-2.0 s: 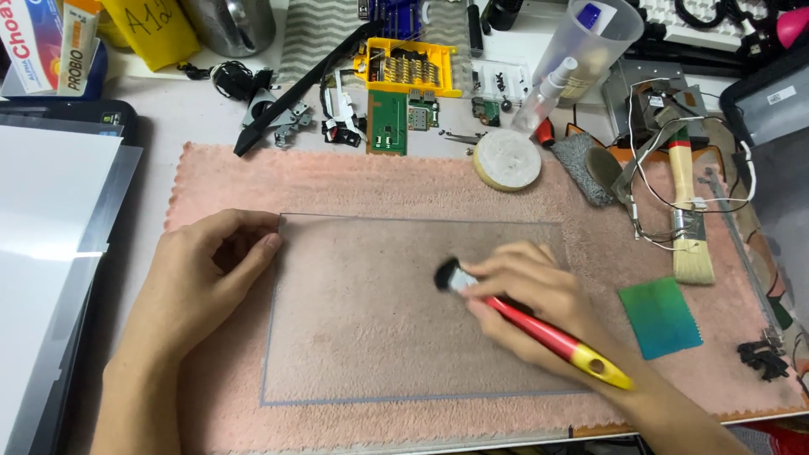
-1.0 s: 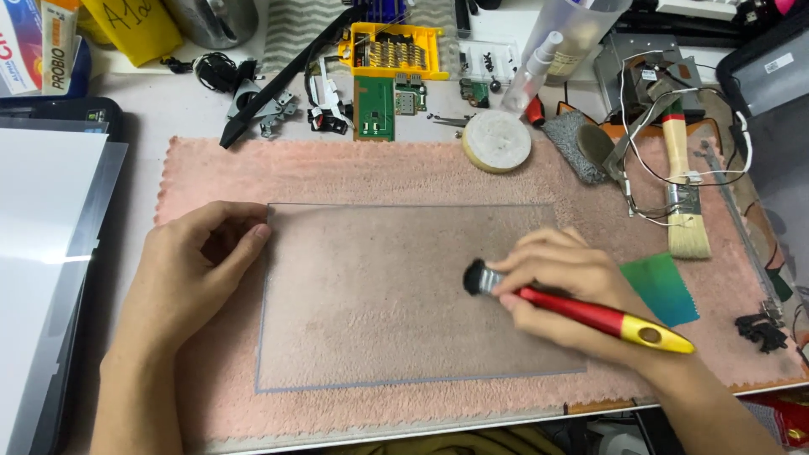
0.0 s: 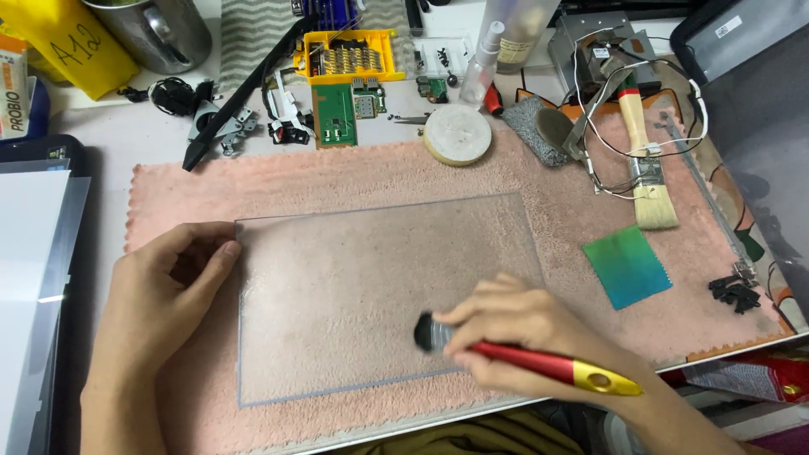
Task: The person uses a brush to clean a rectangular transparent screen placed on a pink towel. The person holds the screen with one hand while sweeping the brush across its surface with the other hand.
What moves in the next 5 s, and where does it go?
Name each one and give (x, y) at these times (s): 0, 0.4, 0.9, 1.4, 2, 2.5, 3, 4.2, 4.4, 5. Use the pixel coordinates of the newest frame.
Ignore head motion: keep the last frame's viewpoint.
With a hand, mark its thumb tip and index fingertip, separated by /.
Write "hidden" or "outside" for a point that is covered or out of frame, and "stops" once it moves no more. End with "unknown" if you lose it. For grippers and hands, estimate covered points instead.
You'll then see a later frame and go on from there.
brush with red and yellow handle: (527, 359) (550, 354) (556, 358) (558, 334) (567, 270) (544, 248) (518, 227) (552, 210) (546, 229) (554, 224)
right hand: (458, 359)/(449, 356) (476, 357)/(468, 350) (487, 364)/(479, 363) (491, 346)/(480, 346) (503, 284)/(487, 280) (475, 257)/(468, 255) (458, 235)/(451, 227) (489, 220)/(479, 212) (483, 246)/(476, 246) (489, 239)/(483, 239)

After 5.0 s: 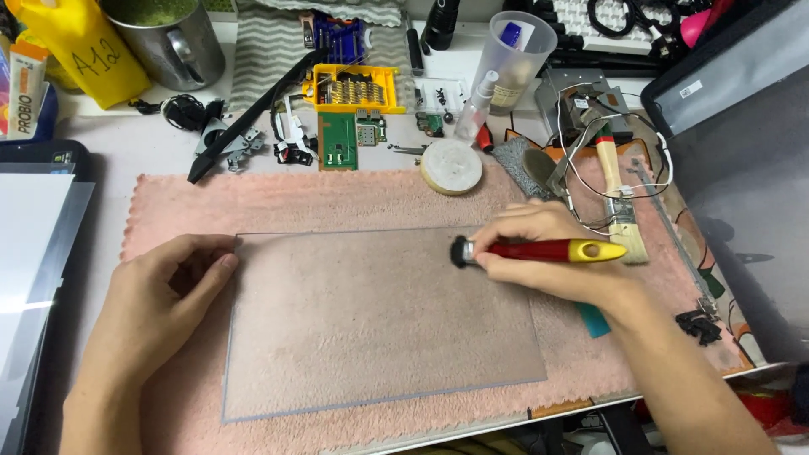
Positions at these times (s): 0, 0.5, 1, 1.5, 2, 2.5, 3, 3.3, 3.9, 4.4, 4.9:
brush with red and yellow handle: (538, 252) (529, 276) (532, 304) (555, 335) (574, 347) (587, 342) (593, 347) (606, 364) (577, 326) (558, 318) (552, 309)
right hand: (479, 263)/(473, 263) (473, 289)/(457, 285) (476, 322)/(463, 324) (500, 359)/(490, 361) (513, 362)/(510, 369) (525, 359)/(520, 365) (526, 359)/(521, 365) (533, 391)/(540, 399) (510, 335)/(499, 340) (494, 329)/(482, 334) (488, 324)/(474, 320)

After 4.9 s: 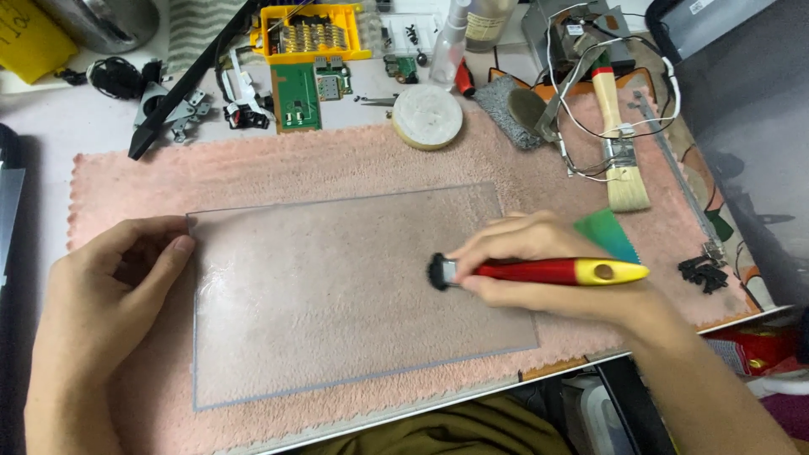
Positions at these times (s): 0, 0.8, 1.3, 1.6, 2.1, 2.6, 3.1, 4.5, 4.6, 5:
brush with red and yellow handle: (537, 270) (532, 229) (534, 206) (520, 200) (557, 204) (589, 227) (590, 256) (607, 322) (628, 307) (613, 225)
right hand: (468, 291)/(452, 288) (465, 238)/(451, 236) (468, 231)/(452, 222) (457, 211)/(443, 207) (488, 223)/(473, 213) (518, 250)/(500, 241) (516, 267)/(500, 261) (527, 347)/(526, 354) (548, 330)/(541, 340) (550, 186)/(552, 156)

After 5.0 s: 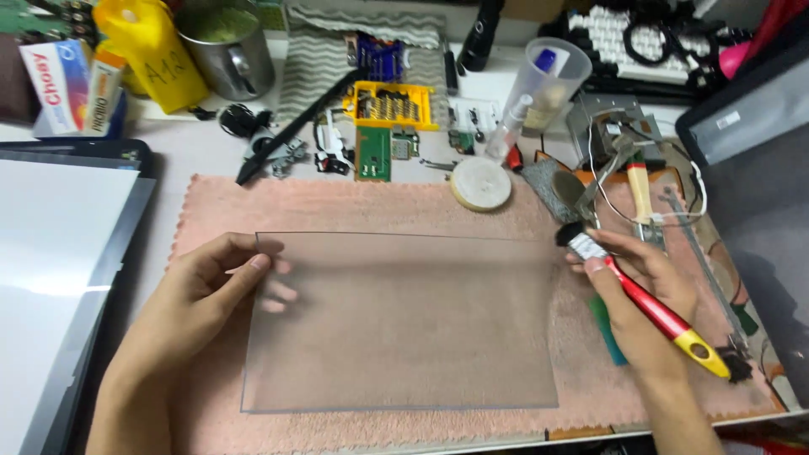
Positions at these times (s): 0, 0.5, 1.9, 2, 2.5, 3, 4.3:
brush with red and yellow handle: (645, 301) (636, 292) (268, 367) (307, 362) (590, 333) (468, 305) (567, 272)
rectangular transparent screen: (403, 322) (427, 286) (379, 307) (378, 307) (377, 307) (392, 306) (396, 308)
left hand: (264, 263)/(281, 256) (245, 247)/(260, 236) (241, 276)/(257, 262) (244, 277)/(257, 263) (242, 287)/(261, 262) (252, 396)/(265, 286) (274, 393)/(264, 269)
right hand: (588, 258)/(591, 233) (598, 273)/(608, 233) (233, 410)/(242, 397) (267, 402)/(279, 390) (525, 350)/(533, 345) (395, 333)/(398, 322) (502, 294)/(506, 291)

